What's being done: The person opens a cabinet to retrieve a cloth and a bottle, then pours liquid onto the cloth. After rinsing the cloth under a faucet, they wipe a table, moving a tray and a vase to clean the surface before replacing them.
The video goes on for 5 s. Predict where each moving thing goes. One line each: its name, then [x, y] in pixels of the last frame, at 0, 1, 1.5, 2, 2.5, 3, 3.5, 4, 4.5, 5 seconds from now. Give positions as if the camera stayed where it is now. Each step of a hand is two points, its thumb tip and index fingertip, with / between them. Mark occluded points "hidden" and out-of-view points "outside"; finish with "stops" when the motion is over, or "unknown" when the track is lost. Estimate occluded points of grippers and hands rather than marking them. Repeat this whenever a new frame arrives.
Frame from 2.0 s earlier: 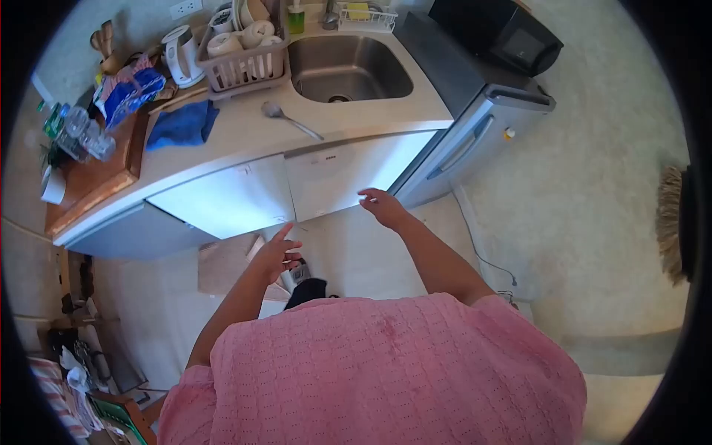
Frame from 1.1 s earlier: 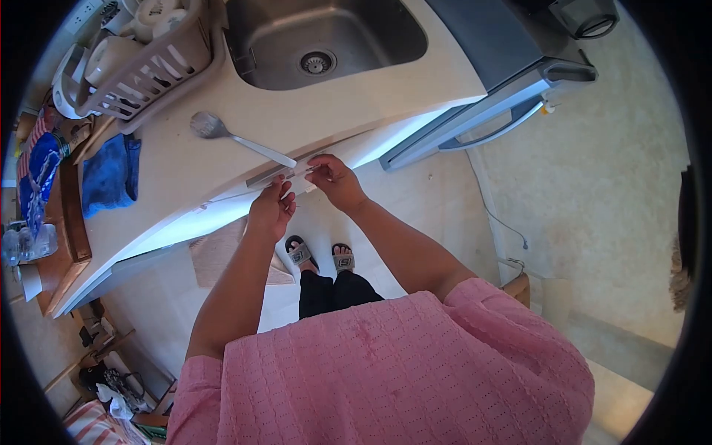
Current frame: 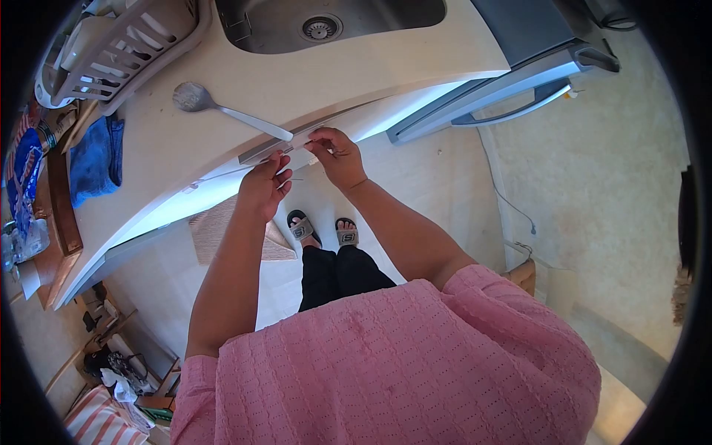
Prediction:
white cabinet door: [184, 206] [184, 206] [184, 206] [184, 206] [184, 206] [184, 206] [184, 206] [184, 206] [184, 206] [197, 200]
white cabinet door: [373, 118] [373, 118] [373, 118] [373, 118] [373, 118] [373, 118] [373, 118] [373, 118] [374, 117] [393, 119]
right hand: [308, 147]/[312, 137] [310, 147]/[312, 136] [311, 151]/[310, 137] [314, 147]/[311, 138] [318, 147]/[318, 131] [317, 143]/[318, 130] [318, 142]/[318, 130] [314, 150]/[317, 131] [303, 165]/[329, 130] [288, 149]/[325, 140]

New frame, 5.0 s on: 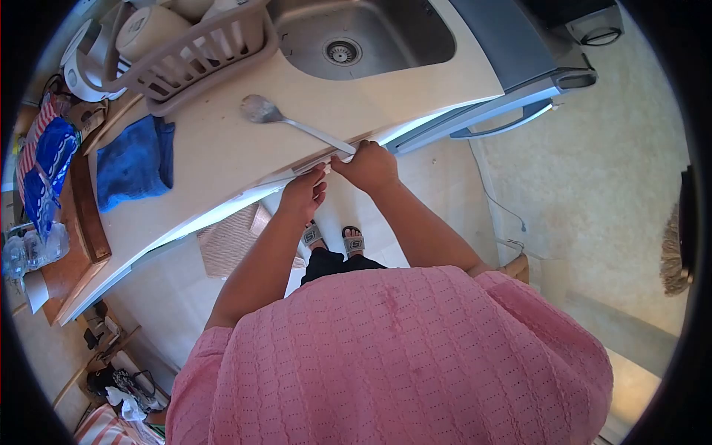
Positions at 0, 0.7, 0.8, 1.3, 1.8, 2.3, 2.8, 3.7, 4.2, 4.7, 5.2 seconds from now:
white cabinet door: [228, 208] [216, 214] [215, 214] [227, 257] [208, 289] [204, 301] [209, 313] [205, 317] [203, 319] stops
white cabinet door: [406, 135] [397, 137] [396, 137] [389, 158] [430, 177] [448, 178] [451, 163] stops
left hand: [321, 165]/[320, 168] [298, 232]/[298, 235] [277, 247]/[279, 248] [293, 323]/[290, 322] [227, 387]/[230, 377] [218, 384]/[213, 384] [225, 388]/[222, 392] [223, 391]/[219, 390] stops
right hand: [336, 160]/[363, 154] [335, 162]/[363, 156] [336, 164]/[364, 158] [378, 216]/[396, 197] [466, 260]/[467, 232] [509, 254]/[513, 240] [483, 290]/[496, 268] [427, 307]/[427, 288] [414, 313]/[410, 298] [411, 299]/[405, 284] [392, 304]/[389, 287]

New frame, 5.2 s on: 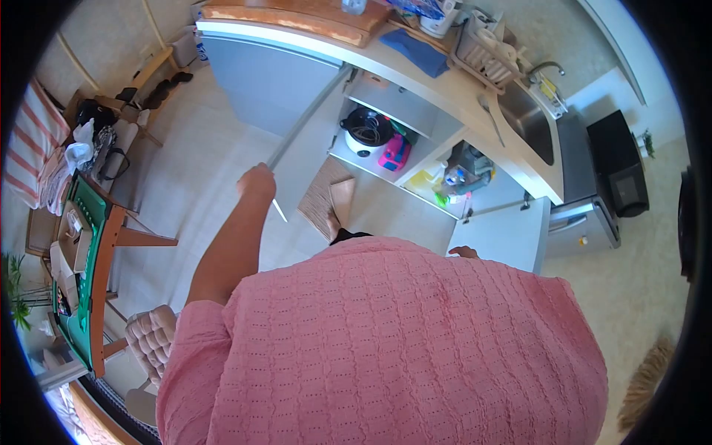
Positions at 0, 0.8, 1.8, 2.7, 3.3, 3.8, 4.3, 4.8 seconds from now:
white cabinet door: [306, 150] [308, 148] [310, 144] [330, 157] stops
pale green cloth: hidden hidden hidden hidden hidden hidden [481, 211] [479, 190]
left hand: [268, 173]/[262, 173] [270, 175]/[266, 174] [267, 171]/[257, 163] [444, 157]/[463, 130] [513, 145]/[510, 131] [509, 141]/[508, 126] [513, 141]/[515, 128] [482, 194]/[474, 190]
right hand: [447, 263]/[449, 254] [445, 253]/[445, 242] [439, 268]/[438, 260] [484, 252]/[484, 248] [492, 177]/[496, 171] [485, 180]/[489, 176] [492, 207]/[486, 207] [487, 192]/[478, 190]

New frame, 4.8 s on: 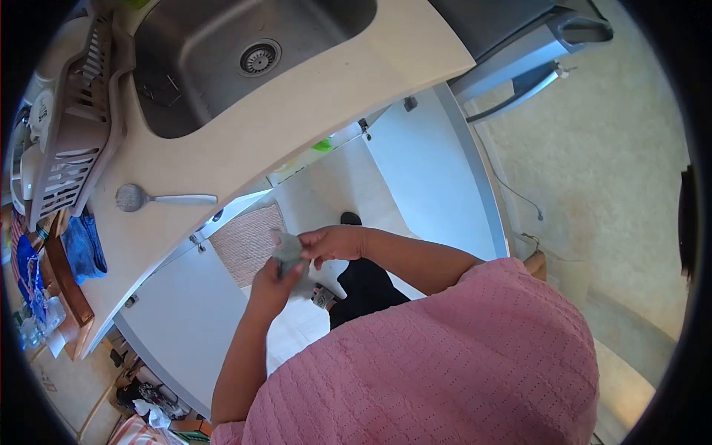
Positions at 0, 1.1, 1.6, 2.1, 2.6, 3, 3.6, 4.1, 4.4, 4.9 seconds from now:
pale green cloth: [290, 258] [183, 233] [169, 236] [97, 263] [68, 101] [148, 43] [194, 41] [174, 62] [201, 24] outside
plastic jug of yellow liquid: hidden hidden [359, 230] [524, 81] [424, 5] outside outside outside stops
left hand: [296, 269]/[287, 260] [193, 243]/[168, 216] [176, 245]/[150, 227] [60, 255]/[74, 226] unknown
right hand: [301, 247]/[292, 249] [281, 175]/[288, 165] [354, 268]/[369, 237] unknown

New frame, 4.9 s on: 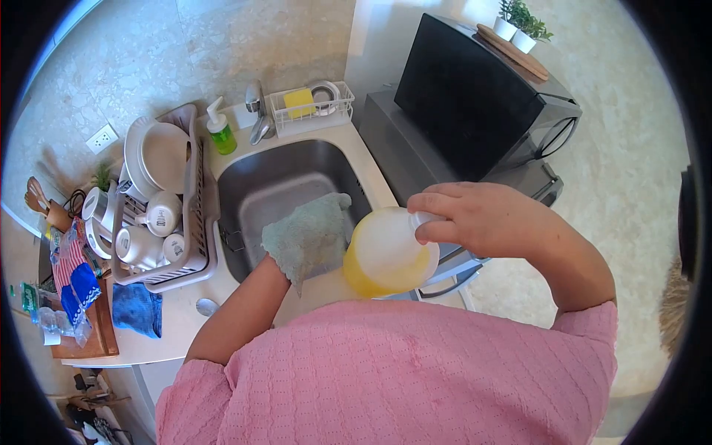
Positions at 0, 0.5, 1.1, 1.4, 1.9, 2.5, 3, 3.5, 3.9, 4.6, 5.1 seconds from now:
pale green cloth: [306, 235] [306, 235] [301, 244] [282, 252] [263, 271] [281, 276] [304, 246] [308, 202] [301, 209] [286, 226] [295, 227]
plastic jug of yellow liquid: [389, 253] [391, 252] [391, 252] [391, 252] [391, 252] [391, 252] [391, 252] [391, 252] [388, 253] [356, 261] [362, 268]
white jug cap: [425, 221] [489, 205] stops
left hand: [347, 231]/[348, 204] [343, 233]/[349, 206] [332, 242]/[336, 216] [322, 250]/[318, 223] [300, 256]/[304, 234] [310, 261]/[315, 238] [331, 245]/[345, 218] [349, 195]/[352, 181] [337, 211]/[332, 193] [276, 200]/[300, 206] [294, 199]/[311, 204]
right hand: [448, 233]/[430, 236] [493, 217]/[484, 201] [473, 439]/outside [445, 442]/outside outside outside outside [441, 265]/[449, 245] [402, 220]/[405, 219] [322, 227]/[338, 228] [328, 225]/[343, 225]

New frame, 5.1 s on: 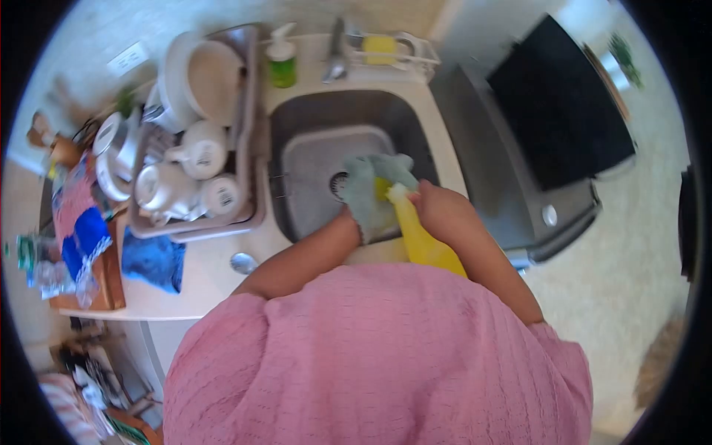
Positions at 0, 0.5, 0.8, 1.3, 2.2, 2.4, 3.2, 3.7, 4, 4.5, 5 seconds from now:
pale green cloth: [374, 189] [373, 193] [385, 185] [388, 113] [346, 137] [328, 141] [333, 124] [340, 130] [335, 128] [343, 124] [338, 130]
plastic jug of yellow liquid: [428, 245] [430, 246] [446, 239] [450, 119] [435, 67] stops
left hand: [377, 157]/[399, 169] [370, 156]/[403, 166] [393, 151]/[416, 168] [391, 68]/[414, 82] [334, 105]/[358, 114] [324, 115]/[343, 122] [325, 83]/[339, 86] [332, 100]/[344, 100] [331, 92]/[341, 90] [331, 110]/[339, 108] [329, 92]/[348, 97]
right hand: [416, 196]/[427, 198] [420, 195]/[430, 199] [443, 188]/[450, 196] [472, 80]/[473, 93] [427, 70]/[442, 59] [343, 81]/[338, 75] [326, 67]/[321, 63] [324, 63]/[321, 65] [323, 104]/[326, 114] [332, 97]/[328, 104] [333, 96]/[328, 104]

